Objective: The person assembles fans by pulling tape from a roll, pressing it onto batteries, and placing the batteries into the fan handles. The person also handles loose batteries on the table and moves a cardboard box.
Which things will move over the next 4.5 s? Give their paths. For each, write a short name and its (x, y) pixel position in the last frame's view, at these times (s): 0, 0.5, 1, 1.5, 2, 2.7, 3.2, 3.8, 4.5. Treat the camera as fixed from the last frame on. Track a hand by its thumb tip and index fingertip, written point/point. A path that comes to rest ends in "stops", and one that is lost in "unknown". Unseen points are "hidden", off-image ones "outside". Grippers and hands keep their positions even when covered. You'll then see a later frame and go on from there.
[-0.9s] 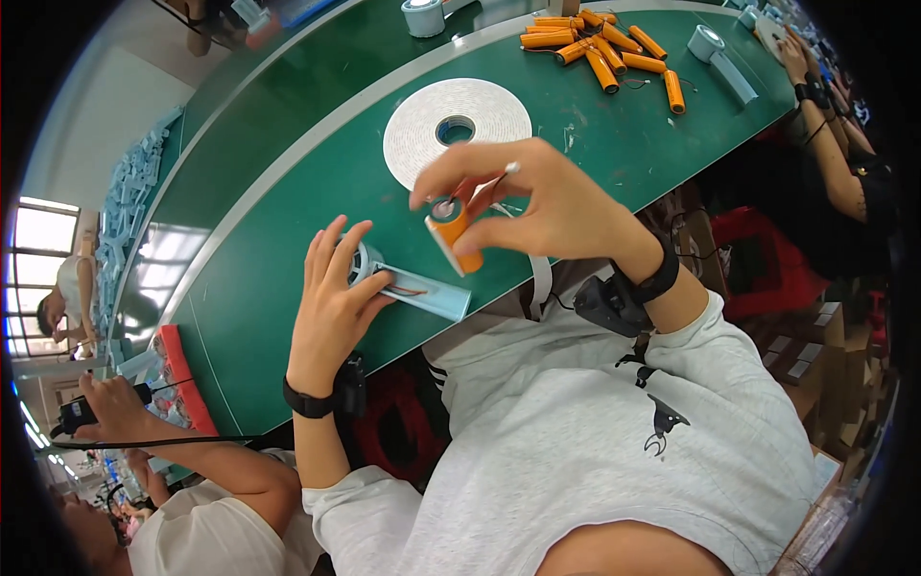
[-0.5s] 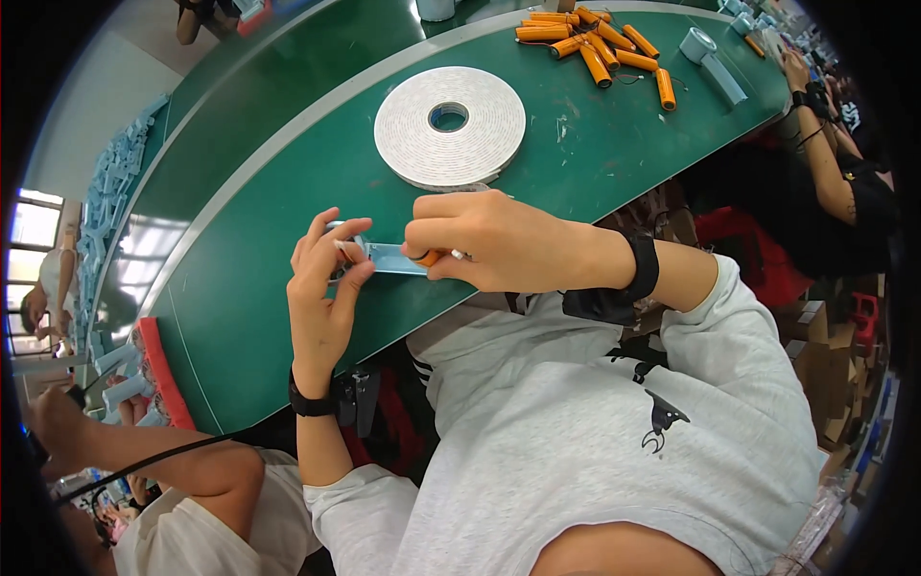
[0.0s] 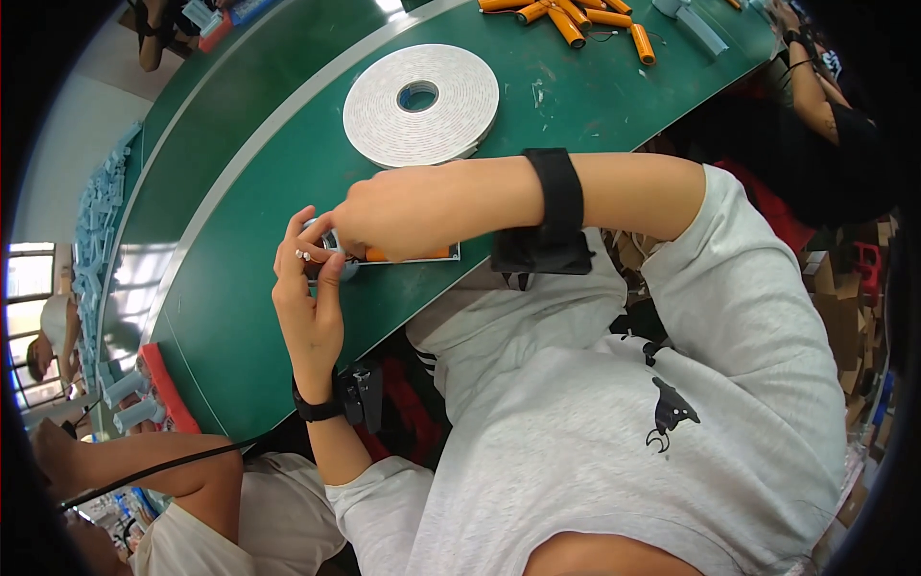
light blue fan housing: (371, 258) (454, 119) (244, 84) outside stops
orange battery: (403, 255) (431, 182) (251, 71) outside stops
white foam tape roll: (420, 104) (420, 104) (420, 104) (408, 90) (287, 79) (309, 92) (296, 52) (340, 106) (344, 106)
orange battery: hidden hidden hidden (602, 26) (524, 195) outside outside outside outside
left hand: (334, 251)/(330, 253) (321, 286)/(314, 221) (215, 121)/(206, 105) (402, 171)/(385, 104) (364, 139)/(277, 85) (409, 149)/(301, 106) (389, 137)/(293, 84) (367, 169)/(325, 117) (368, 170)/(329, 119)
right hand: (393, 244)/(361, 250) (373, 250)/(352, 221) (567, 22)/(552, 8) (536, 66)/(544, 52) (489, 224)/(499, 216) (366, 2)/(358, 17) outside outside outside

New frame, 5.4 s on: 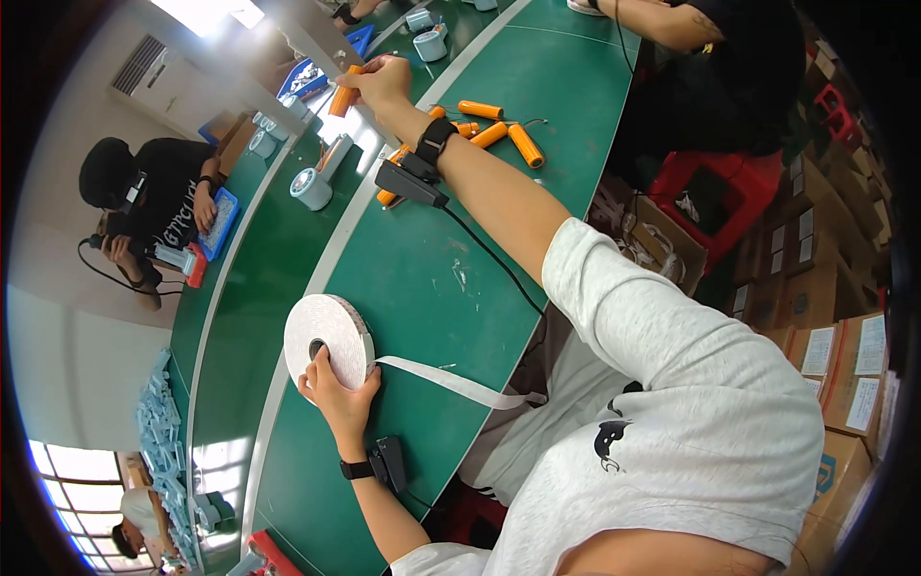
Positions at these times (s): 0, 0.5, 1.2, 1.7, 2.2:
white foam tape roll: (328, 345) (327, 344) (317, 351) (299, 355) (290, 364)
orange battery: hidden hidden hidden (460, 195) (450, 246)
right hand: (333, 77)/(356, 70) (368, 88)/(382, 81) (452, 173)/(447, 168) (448, 178)/(460, 167) (447, 222)/(428, 216)

